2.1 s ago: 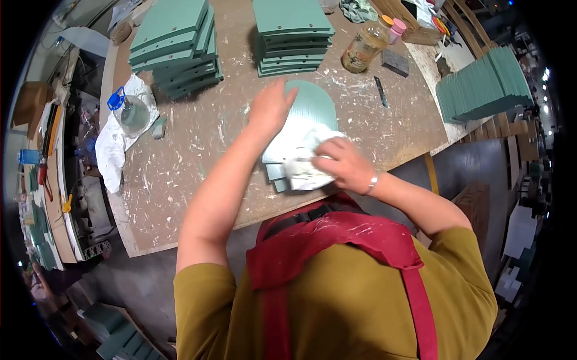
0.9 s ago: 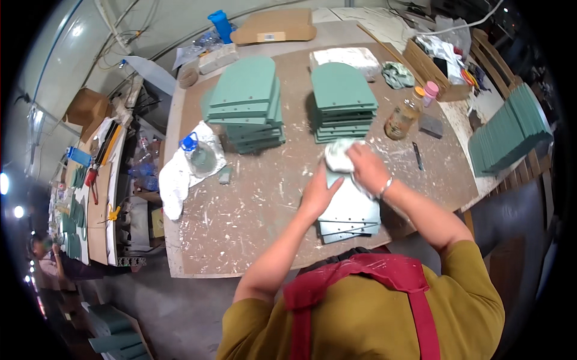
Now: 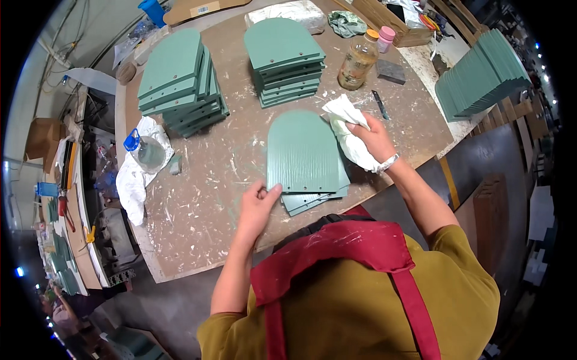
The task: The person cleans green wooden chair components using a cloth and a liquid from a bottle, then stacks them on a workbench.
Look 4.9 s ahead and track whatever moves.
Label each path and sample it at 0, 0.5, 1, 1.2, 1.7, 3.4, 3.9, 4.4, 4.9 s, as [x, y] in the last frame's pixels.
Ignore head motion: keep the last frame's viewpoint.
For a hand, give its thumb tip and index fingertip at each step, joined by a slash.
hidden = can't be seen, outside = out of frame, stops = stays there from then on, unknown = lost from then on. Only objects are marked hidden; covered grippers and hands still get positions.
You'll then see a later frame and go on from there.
white wiping cloth: [350, 129] [359, 125] [297, 113] [293, 131] [328, 161] [374, 166] [334, 187] [361, 174] [372, 140]
green arched wooden panel: [302, 152] [318, 153] [315, 157] [315, 160] [315, 158] [324, 156] [324, 156] [320, 156] [327, 157]
left hand: [280, 188]/[270, 191] [348, 195]/[348, 185] [350, 198]/[356, 173] [348, 196]/[356, 174] [324, 125]/[327, 110] [327, 126]/[327, 113] [328, 125]/[329, 112] [326, 127]/[328, 114] [323, 123]/[324, 110]
right hand: [350, 124]/[345, 119] [361, 118]/[358, 110] [310, 123]/[301, 116] [310, 137]/[299, 131] [342, 159]/[336, 148] [377, 172]/[369, 159] [351, 197]/[342, 191] [371, 191]/[363, 183] [378, 155]/[371, 145]

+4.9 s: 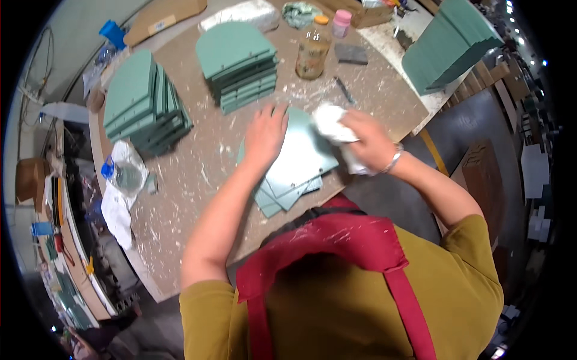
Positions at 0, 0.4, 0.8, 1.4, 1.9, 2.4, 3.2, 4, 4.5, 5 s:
white wiping cloth: [336, 129] [290, 175] [373, 144] [358, 119] [339, 105] [309, 98] [330, 77] [343, 120] [350, 154] [344, 133]
green arched wooden panel: [296, 153] [296, 151] [297, 146] [283, 139] [269, 135] [247, 127] [200, 155] [256, 77] [235, 52] [232, 42]
left hand: [285, 120]/[285, 107] [286, 120]/[284, 107] [289, 119]/[281, 102] [255, 124]/[247, 111] [242, 122]/[236, 111] [203, 115]/[200, 104] [213, 117]/[232, 111] [207, 45]/[220, 54] [196, 24]/[190, 26] [241, 137]/[243, 126]
right hand: [346, 143]/[336, 133] [309, 187]/[299, 183] [369, 141]/[365, 131] [359, 106]/[352, 102] [332, 100]/[325, 90] [302, 94]/[297, 81] [327, 77]/[322, 62] [341, 114]/[336, 108] [350, 149]/[345, 141] [347, 116]/[334, 114]

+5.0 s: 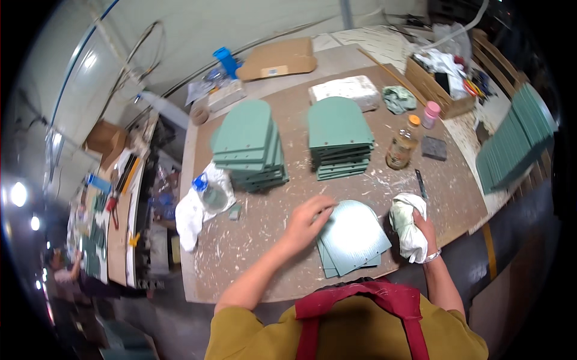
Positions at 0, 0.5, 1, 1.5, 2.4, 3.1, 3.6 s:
white wiping cloth: [408, 225] [361, 231] stops
left hand: [328, 211]/[332, 202] [281, 311]/[283, 305] outside [180, 347]/[181, 345] [133, 219]/[135, 222] [184, 66]/[188, 66] [230, 50]/[230, 42]
right hand: [414, 211]/[405, 206] [365, 238]/[351, 219] [231, 337]/[223, 335] [189, 301]/[190, 298] [192, 277]/[187, 266] [203, 274]/[208, 274] [193, 275]/[199, 280]

